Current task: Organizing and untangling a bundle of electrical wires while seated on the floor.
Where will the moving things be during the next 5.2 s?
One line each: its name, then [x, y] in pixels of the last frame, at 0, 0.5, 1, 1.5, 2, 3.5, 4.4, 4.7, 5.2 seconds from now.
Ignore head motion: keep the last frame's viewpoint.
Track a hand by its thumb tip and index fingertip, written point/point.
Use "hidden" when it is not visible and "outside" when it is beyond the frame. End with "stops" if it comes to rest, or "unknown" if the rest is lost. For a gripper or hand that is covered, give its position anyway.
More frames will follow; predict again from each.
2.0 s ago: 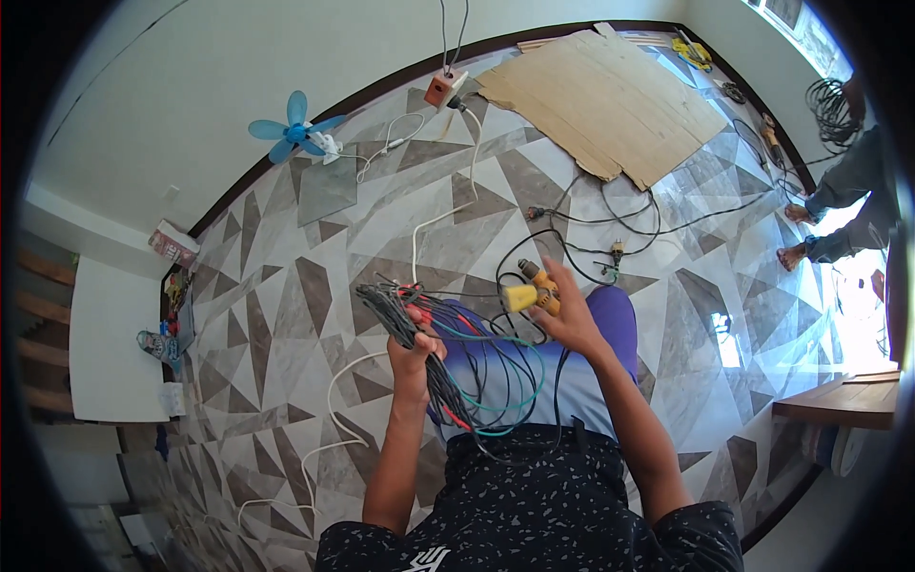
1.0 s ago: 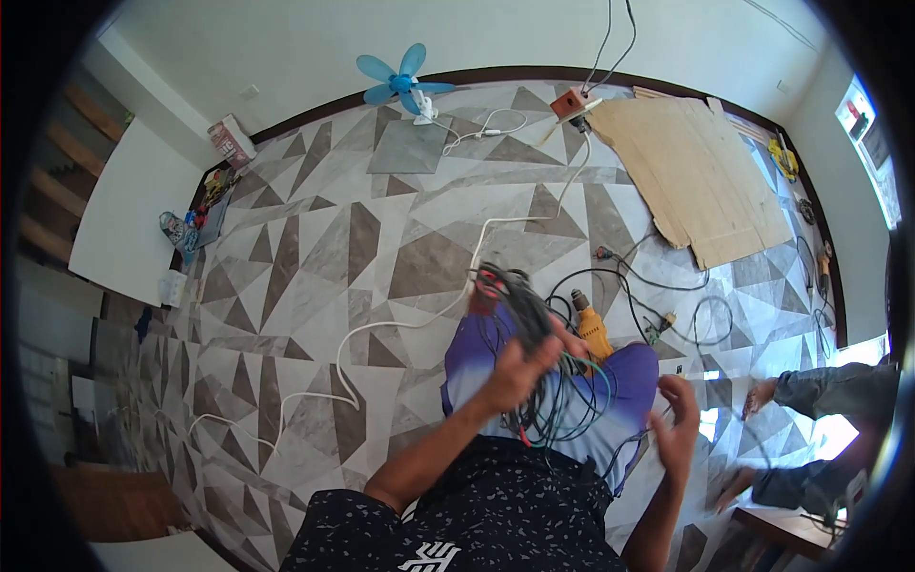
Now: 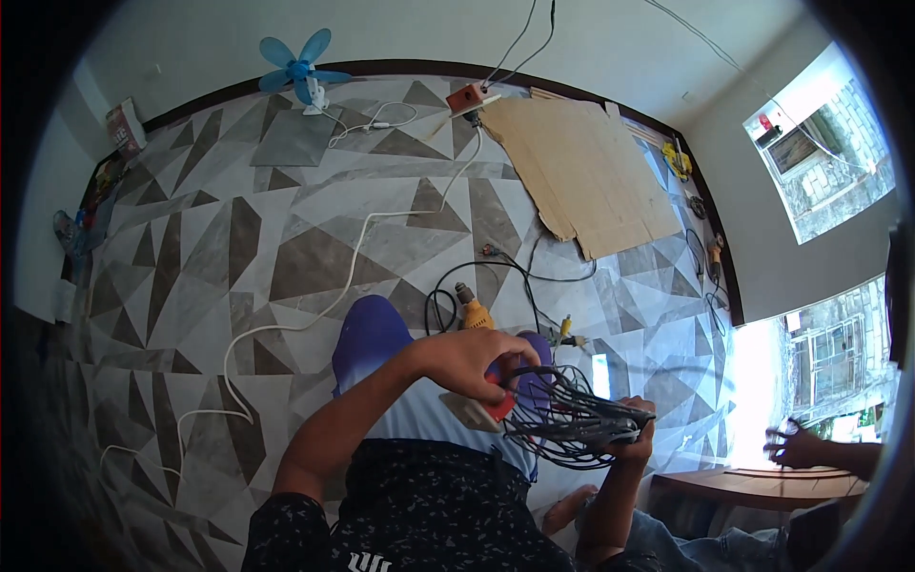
black extension cord bundle with yellow plug and red socket: [572, 416] [559, 419] [559, 429] [521, 420] [542, 379] [489, 348] [454, 352] [445, 367] [433, 384]
left hand: [507, 394]/[529, 362] [488, 394]/[518, 367] [485, 389]/[520, 365] [522, 347]/[518, 328] [493, 350]/[485, 351] [481, 327]/[467, 292] [452, 376]/[438, 309] [440, 374]/[425, 307] [408, 343]/[366, 344]
right hand: [612, 445]/[617, 414] [601, 447]/[597, 428] [607, 446]/[595, 429] [546, 472]/[539, 446] [555, 424]/[560, 403] [559, 358]/[562, 345] [486, 351]/[483, 286] [486, 374]/[478, 355] [468, 393]/[470, 340]

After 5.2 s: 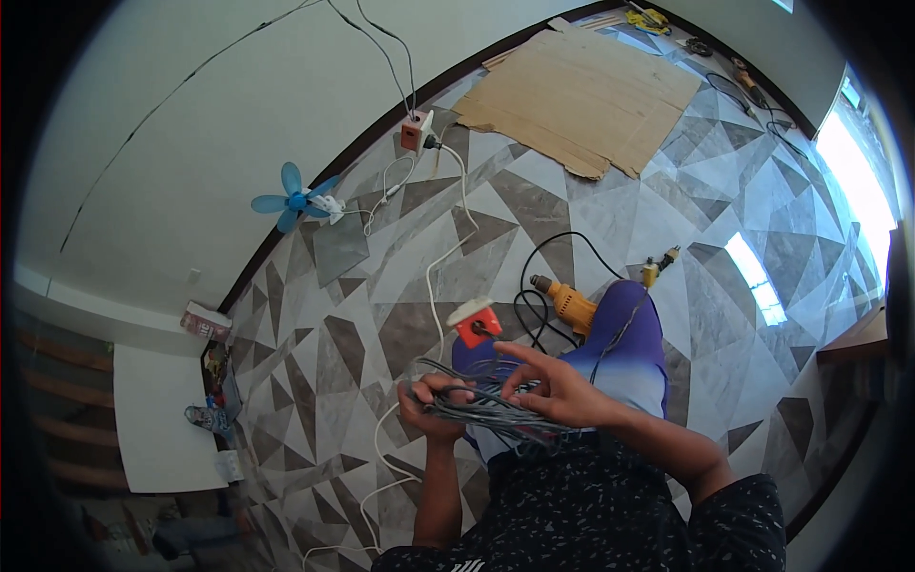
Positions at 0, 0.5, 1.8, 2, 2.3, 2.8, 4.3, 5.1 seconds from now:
black extension cord bundle with yellow plug and red socket: [483, 403] [505, 396] [428, 337] [390, 347] [391, 387] [396, 441] [458, 422] [467, 433]
left hand: [450, 379]/[420, 395] [504, 415]/[465, 379] [349, 312]/[361, 319] [308, 323]/[323, 317] [282, 390]/[303, 381] [322, 487]/[331, 466] [491, 407]/[476, 404] [537, 436]/[539, 415]
right hand: [512, 399]/[496, 351] [540, 333]/[533, 323] [643, 446]/[675, 429] [691, 396]/[712, 393] [728, 366]/[731, 349] [649, 321]/[643, 302] [743, 424]/[747, 413] [577, 453]/[574, 439]

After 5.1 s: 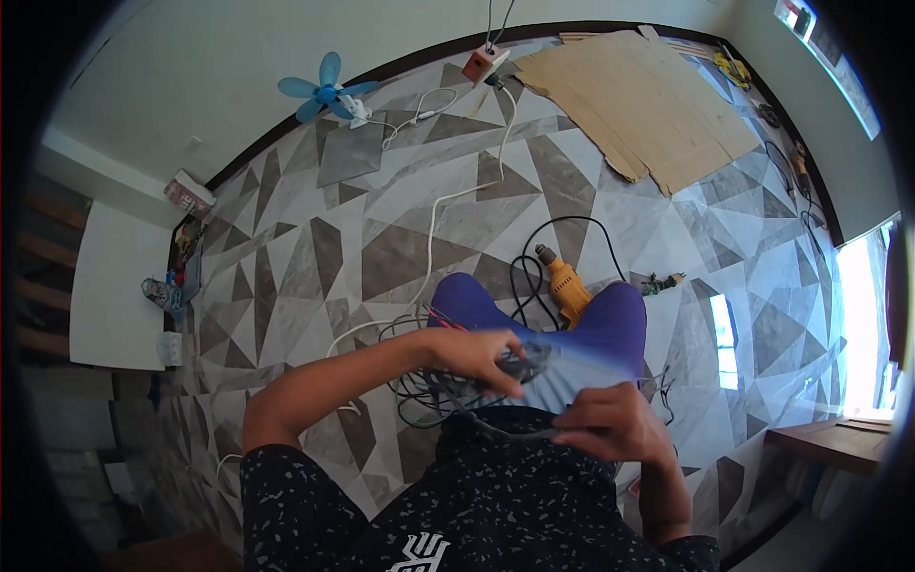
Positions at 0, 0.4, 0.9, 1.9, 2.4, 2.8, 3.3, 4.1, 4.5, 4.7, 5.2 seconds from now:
black extension cord bundle with yellow plug and red socket: [450, 376] [452, 281] [358, 274] [400, 182] [405, 128] [501, 164] [721, 215] [770, 120] [700, 83] [676, 70] [692, 90]
left hand: [521, 402]/[522, 381] [417, 252]/[421, 249] [225, 254]/[248, 223] [148, 184]/[182, 98] [174, 244]/[189, 242] [403, 168]/[437, 211] [564, 377]/[597, 362] [774, 176]/[760, 3] [751, 152]/[753, 89] [753, 84]/[786, 66] unknown
right hand: [564, 433]/[566, 417] [588, 463]/[587, 453] [678, 410]/[682, 405] [604, 285]/[586, 304] [643, 195]/[657, 198] [635, 257]/[664, 220] [747, 230]/[753, 229] [756, 117]/[742, 105] [682, 26]/[685, 50] [663, 20]/[648, 35] [665, 60]/[690, 30]

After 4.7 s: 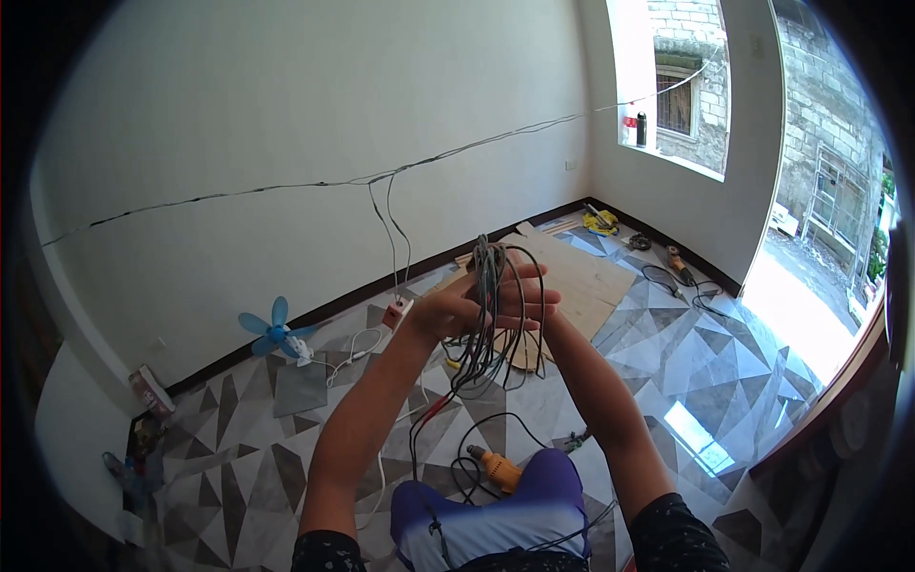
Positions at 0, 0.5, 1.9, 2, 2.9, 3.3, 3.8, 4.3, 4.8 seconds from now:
black extension cord bundle with yellow plug and red socket: [493, 307] [474, 340] [334, 374] [335, 389] [394, 437] [461, 440] [462, 440] [472, 477] [424, 478]
left hand: [493, 326]/[542, 275] [432, 239]/[491, 232] unknown
right hand: [493, 262]/[487, 276] [490, 300]/[507, 265] [781, 457]/[783, 458] [820, 447]/[815, 451] unknown

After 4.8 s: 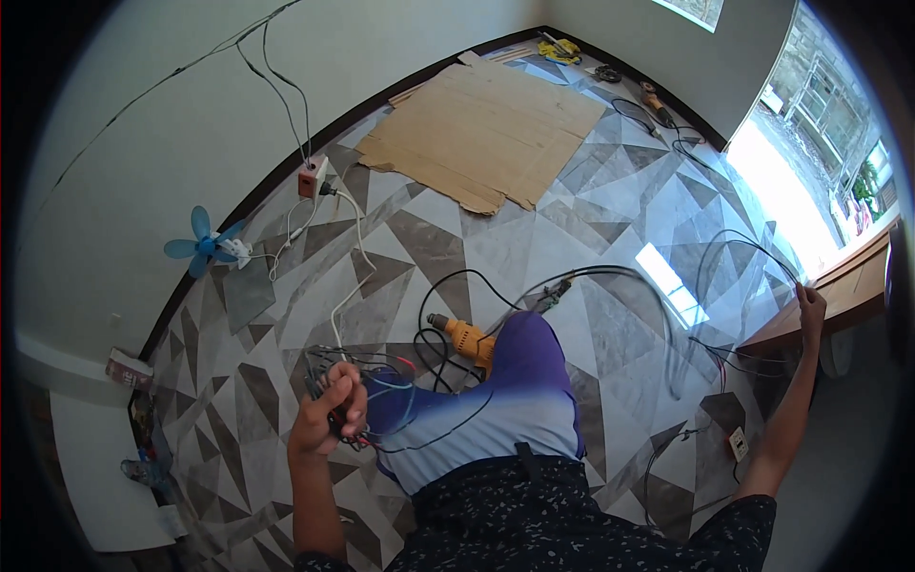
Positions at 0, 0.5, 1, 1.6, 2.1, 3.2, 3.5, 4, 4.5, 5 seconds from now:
black extension cord bundle with yellow plug and red socket: [369, 398] [435, 305] [606, 216] [654, 205] [639, 155] [543, 168] [522, 168] [499, 179] [494, 179] [469, 181]
left hand: [340, 381]/[352, 382] [516, 335]/[505, 343] [643, 259]/[623, 234] [546, 287]/[541, 262] [494, 206]/[488, 204] [427, 214]/[419, 211] [359, 232]/[353, 228] [448, 248]/[448, 243] [383, 219]/[385, 208] [308, 194]/[286, 168]
right hand: [793, 283]/[792, 290] [673, 320]/[674, 299] [613, 266]/[589, 255] [694, 174]/[689, 191] [690, 152]/[688, 159] [536, 232]/[537, 207] [557, 203]/[569, 180] [382, 196]/[383, 209] [389, 148]/[390, 154] [369, 157]/[371, 168]

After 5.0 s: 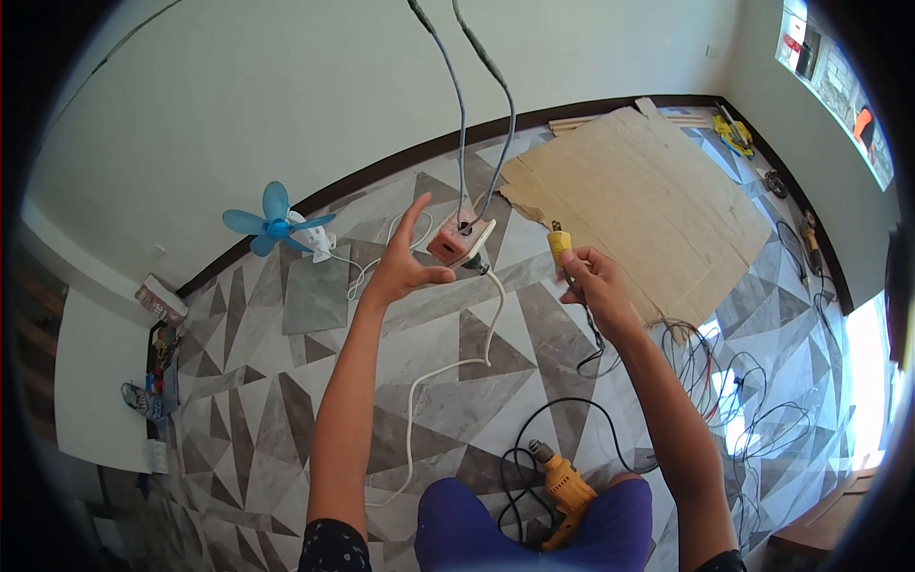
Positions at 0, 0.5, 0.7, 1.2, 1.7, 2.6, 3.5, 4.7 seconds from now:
black extension cord bundle with yellow plug and red socket: [693, 372] [688, 356] [688, 355] [692, 356] [695, 353] [718, 366] [692, 348] [692, 365]
pink outlet box with white faceplate: [460, 240] [459, 238] [464, 237] [473, 238] [470, 242] [451, 245] [475, 251] [483, 236]
left hand: [454, 272]/[423, 201] [471, 267]/[462, 219] [471, 270]/[468, 223] [481, 276]/[475, 223] [474, 279]/[470, 225] [432, 274]/[442, 232] [483, 290]/[483, 239] [469, 283]/[456, 213]
right hand: [568, 252]/[560, 264] [529, 270]/[530, 268] [509, 281]/[516, 270] [502, 285]/[510, 267] [501, 287]/[509, 265] [491, 295]/[500, 275] [502, 294]/[509, 275] [504, 283]/[505, 250]

